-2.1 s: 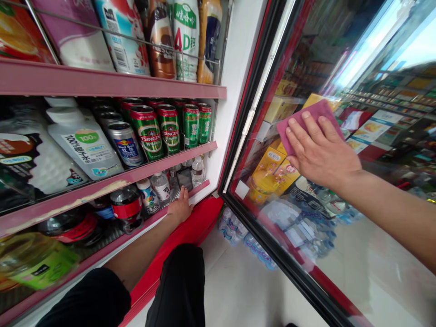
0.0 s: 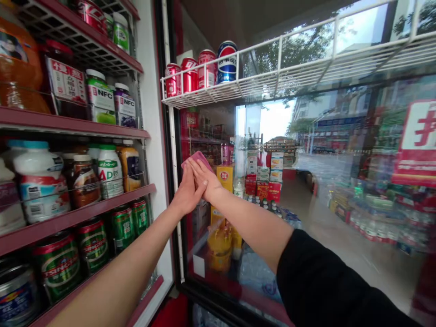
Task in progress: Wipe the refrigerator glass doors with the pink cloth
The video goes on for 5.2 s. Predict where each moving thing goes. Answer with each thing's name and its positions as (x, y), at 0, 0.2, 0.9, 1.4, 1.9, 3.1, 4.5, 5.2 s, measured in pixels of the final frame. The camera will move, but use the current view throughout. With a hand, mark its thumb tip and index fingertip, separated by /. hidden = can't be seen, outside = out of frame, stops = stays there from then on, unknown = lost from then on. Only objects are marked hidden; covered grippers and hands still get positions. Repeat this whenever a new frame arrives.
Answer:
pink cloth: (198, 165) (218, 162) (334, 175) (279, 164) (200, 168) (245, 151) (435, 159) (399, 200)
left hand: (207, 182)/(191, 163) (229, 183)/(210, 159) (338, 224)/(321, 180) (279, 202)/(268, 169) (201, 190)/(196, 172) (249, 179)/(239, 155) (432, 205)/(420, 165) (385, 242)/(383, 202)
right hand: (194, 179)/(185, 167) (213, 176)/(201, 162) (314, 201)/(314, 174) (266, 187)/(265, 163) (195, 185)/(190, 169) (238, 173)/(233, 151) (396, 189)/(402, 156) (357, 219)/(372, 192)

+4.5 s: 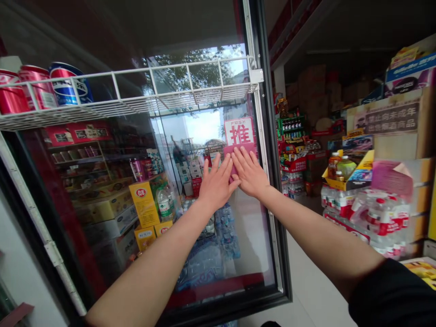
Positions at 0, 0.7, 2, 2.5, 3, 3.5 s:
pink cloth: (238, 154) (236, 180) (88, 221) (140, 221) (183, 230) outside
left hand: (239, 180)/(234, 159) (232, 209)/(228, 184) (73, 256)/(81, 229) (138, 248)/(136, 229) (187, 239)/(185, 237) outside
right hand: (233, 174)/(230, 154) (226, 198)/(226, 179) (85, 242)/(68, 227) (141, 243)/(125, 228) (185, 250)/(174, 235) outside

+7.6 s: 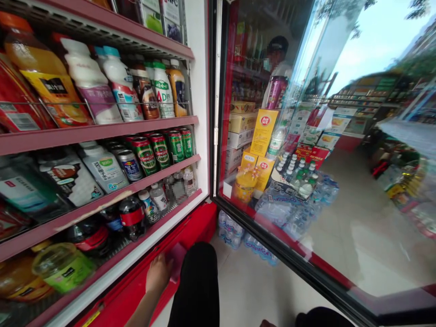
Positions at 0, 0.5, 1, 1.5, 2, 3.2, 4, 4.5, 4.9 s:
pink cloth: (176, 261) (186, 243) (245, 217) (249, 128) (240, 109) (249, 112) (238, 94) (323, 95) (337, 94)
left hand: (169, 260)/(165, 257) (184, 249)/(182, 247) (240, 208)/(234, 209) (241, 127)/(234, 127) (236, 119)/(235, 118) (244, 129)/(244, 111) (238, 112)/(234, 90) (305, 123)/(321, 90) (321, 124)/(335, 92)

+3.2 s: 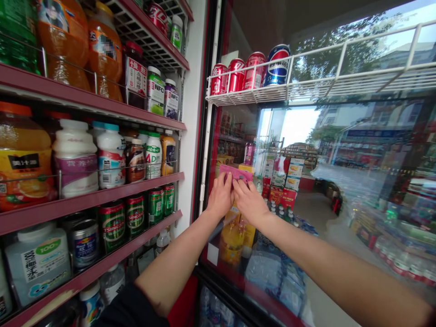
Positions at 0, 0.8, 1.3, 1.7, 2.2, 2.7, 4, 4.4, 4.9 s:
pink cloth: (236, 175) (225, 160) (292, 170) (302, 172) (243, 159) (281, 164) outside outside outside
left hand: (232, 189)/(231, 173) (226, 174)/(222, 157) (284, 189)/(290, 167) (297, 192)/(300, 169) (244, 173)/(243, 155) (286, 182)/(284, 160) outside outside outside
right hand: (236, 197)/(231, 186) (228, 181)/(222, 165) (293, 186)/(294, 174) (304, 188)/(296, 172) (244, 182)/(242, 162) (284, 194)/(284, 168) outside outside (435, 316)/outside

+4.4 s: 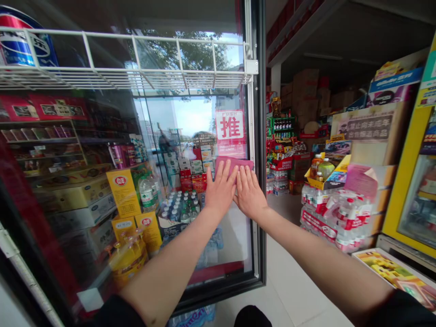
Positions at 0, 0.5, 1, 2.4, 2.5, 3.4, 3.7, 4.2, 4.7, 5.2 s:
pink cloth: (234, 168) (233, 200) (208, 137) (190, 182) (183, 166) (175, 184) (175, 217) (154, 175) (135, 154) (140, 189)
left hand: (235, 185)/(238, 166) (231, 213)/(234, 196) (209, 157)/(210, 134) (189, 197)/(189, 177) (183, 182)/(182, 161) (174, 201)/(174, 182) (174, 232)/(173, 214) (154, 192)/(152, 171) (137, 173)/(133, 149) (140, 206)/(138, 185)
right hand: (232, 192)/(237, 171) (231, 221)/(230, 202) (215, 157)/(210, 134) (192, 202)/(189, 178) (185, 187)/(183, 161) (179, 202)/(173, 182) (180, 232)/(173, 214) (160, 192)/(153, 171) (141, 172)/(133, 148) (144, 207)/(136, 186)

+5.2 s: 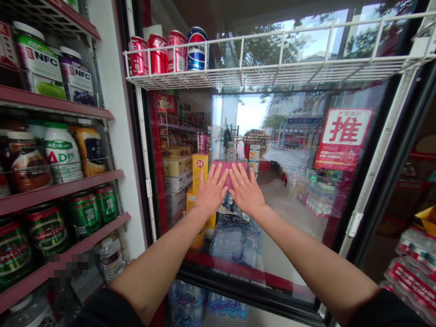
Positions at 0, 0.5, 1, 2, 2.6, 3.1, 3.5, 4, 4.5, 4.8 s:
pink cloth: (229, 174) (220, 203) (210, 148) (195, 181) (186, 178) (174, 137) (168, 169) (166, 177) (160, 145) (161, 158)
left hand: (226, 188)/(227, 170) (219, 217)/(219, 201) (207, 163)/(208, 144) (192, 194)/(193, 178) (186, 192)/(185, 176) (173, 152)/(171, 133) (167, 183)/(167, 167) (169, 190)/(166, 174) (159, 160)/(158, 142) (159, 172)/(159, 155)
right hand: (229, 189)/(228, 170) (225, 218)/(218, 202) (213, 165)/(208, 144) (199, 196)/(193, 180) (191, 196)/(185, 179) (177, 152)/(170, 135) (174, 185)/(166, 170) (175, 191)/(165, 179) (162, 162)/(154, 147) (163, 175)/(154, 160)

